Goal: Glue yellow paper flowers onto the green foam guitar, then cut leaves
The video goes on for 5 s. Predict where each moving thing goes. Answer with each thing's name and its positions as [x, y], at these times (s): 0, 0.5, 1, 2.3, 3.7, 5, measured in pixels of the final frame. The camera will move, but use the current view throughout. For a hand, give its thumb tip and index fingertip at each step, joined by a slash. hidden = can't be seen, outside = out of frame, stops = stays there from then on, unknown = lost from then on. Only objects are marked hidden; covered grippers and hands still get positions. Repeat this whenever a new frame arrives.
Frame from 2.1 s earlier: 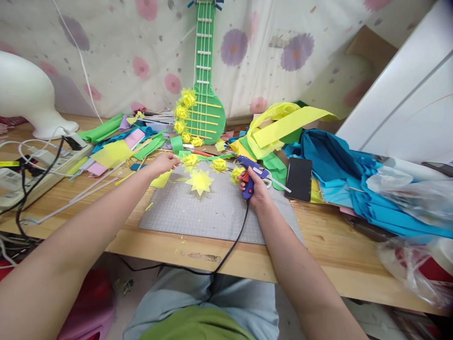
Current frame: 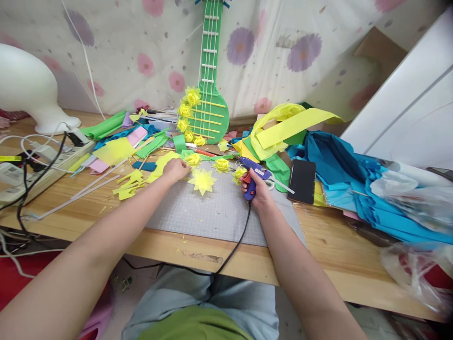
blue hot glue gun: [254, 174] [253, 174] [244, 174] [234, 179] [252, 173] [252, 173]
left hand: [190, 170]/[186, 168] [189, 169]/[185, 164] [195, 170]/[191, 166] [203, 172]/[203, 174] [190, 172]/[192, 174] [194, 168]/[190, 169]
right hand: [250, 168]/[246, 176] [250, 168]/[245, 176] [235, 178]/[234, 181] [226, 184]/[227, 184] [245, 171]/[244, 179] [246, 171]/[244, 178]

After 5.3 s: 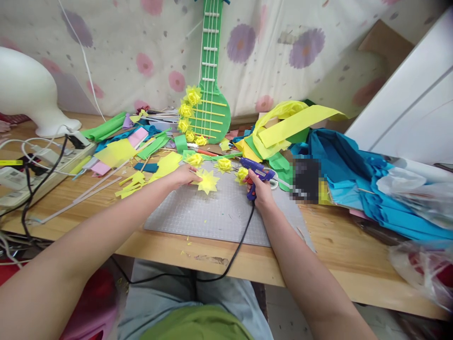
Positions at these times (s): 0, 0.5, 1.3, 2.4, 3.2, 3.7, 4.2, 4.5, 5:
blue hot glue gun: [257, 173] [257, 172] [257, 172] [258, 172] [257, 173] [251, 174] [249, 175] [248, 175] [240, 178]
left hand: [204, 181]/[198, 173] [207, 181]/[199, 177] [195, 170]/[197, 168] [191, 174]/[198, 169] [188, 172]/[191, 165] [192, 164]/[187, 163] [198, 159]/[197, 161] [206, 167]/[202, 166] [208, 169]/[206, 170]
right hand: [249, 170]/[248, 178] [250, 170]/[249, 177] [250, 171]/[249, 178] [251, 170]/[250, 177] [250, 171]/[249, 177] [242, 175]/[242, 181] [239, 176]/[240, 183] [238, 177]/[239, 183] [231, 183]/[234, 187]

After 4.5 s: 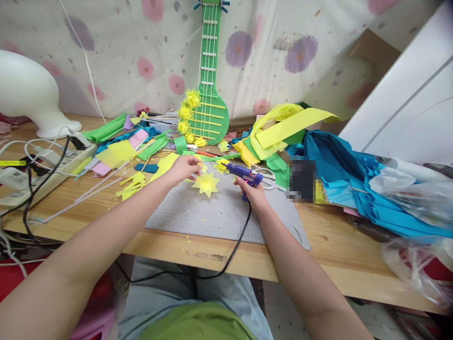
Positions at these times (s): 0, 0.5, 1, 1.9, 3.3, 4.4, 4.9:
blue hot glue gun: [246, 175] [238, 178] [236, 179] [242, 177] [246, 175] [250, 174] [250, 174]
left hand: [205, 167]/[202, 166] [208, 170]/[205, 171] [210, 170]/[207, 170] [206, 171]/[206, 166] [201, 171]/[198, 170] [208, 173]/[204, 169] [208, 179]/[202, 171]
right hand: [236, 177]/[237, 183] [230, 183]/[233, 187] [229, 185]/[232, 188] [233, 180]/[237, 183] [237, 176]/[241, 184] [246, 169]/[244, 176] [246, 169]/[243, 177]

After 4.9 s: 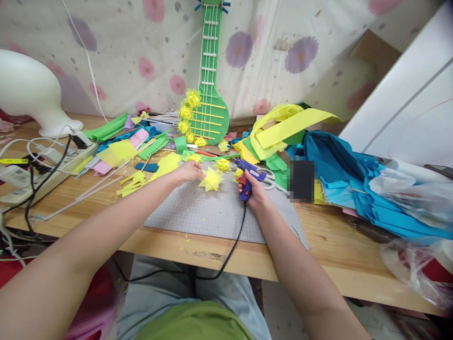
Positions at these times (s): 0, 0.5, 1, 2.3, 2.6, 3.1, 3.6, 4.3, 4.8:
blue hot glue gun: [249, 174] [249, 175] [249, 175] [249, 175] [250, 175] [263, 169] [277, 171] [269, 169] [272, 178]
left hand: [207, 178]/[201, 170] [205, 180]/[199, 172] [210, 179]/[201, 173] [210, 178]/[203, 173] [209, 177]/[202, 173] [186, 164]/[185, 168] [181, 169]/[181, 172] [175, 167]/[177, 163] [169, 163]/[174, 173]
right hand: [245, 169]/[243, 176] [245, 169]/[243, 177] [246, 169]/[244, 177] [246, 169]/[243, 177] [246, 169]/[244, 177] [256, 167]/[254, 172] [264, 169]/[268, 174] [261, 169]/[263, 168] [265, 182]/[273, 189]

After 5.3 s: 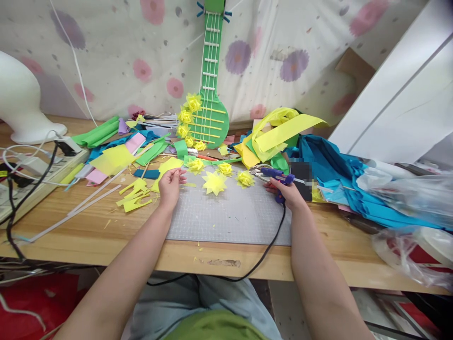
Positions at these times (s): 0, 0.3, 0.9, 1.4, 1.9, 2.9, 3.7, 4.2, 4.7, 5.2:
blue hot glue gun: [278, 178] [272, 170] [276, 173] [274, 178] stops
green foam guitar: [208, 111] [208, 111] [208, 111] [208, 111] [208, 111] [210, 103] [176, 158] [164, 178] [168, 175] [168, 174]
left hand: [179, 170]/[181, 170] [178, 169]/[177, 173] [179, 171]/[178, 171] [195, 182]/[191, 182] [177, 177]/[180, 172] [173, 168]/[173, 170] [88, 136]/[90, 131] [161, 159]/[157, 163] [185, 184]/[184, 184] [194, 190]/[192, 189]
right hand: [270, 179]/[270, 181] [266, 168]/[266, 172] [267, 176]/[269, 177] [286, 171]/[299, 164] [262, 132]/[266, 132] [229, 112]/[228, 115] [200, 135]/[198, 144] [178, 160]/[187, 166] [188, 157]/[194, 158] [222, 173]/[224, 170]

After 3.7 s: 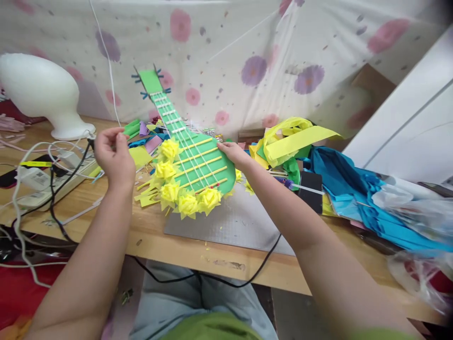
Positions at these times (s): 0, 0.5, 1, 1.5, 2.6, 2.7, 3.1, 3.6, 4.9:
blue hot glue gun: [287, 183] [287, 183] [287, 183] [287, 183] [287, 183] [287, 183] [287, 183] [287, 183] [250, 179]
green foam guitar: [193, 161] [181, 177] [184, 175] stops
yellow star-shaped paper flower: [225, 186] [225, 186] [225, 186] [225, 186] [237, 170] [236, 168] [234, 163] [218, 168] [214, 170]
left hand: [121, 136]/[123, 132] [179, 160]/[174, 163] [197, 185]/[196, 185] [205, 191]/[203, 190] [232, 173]/[241, 156] [234, 174]/[241, 153] [232, 155]/[232, 159] [222, 163]/[223, 163] [214, 166]/[219, 163]
right hand: [215, 140]/[212, 149] [192, 162]/[200, 169] [202, 160]/[206, 161] [232, 178]/[234, 175] [239, 162]/[245, 161] [240, 162]/[246, 161] [242, 164]/[246, 162] [279, 201]/[283, 206] [246, 179]/[245, 192]

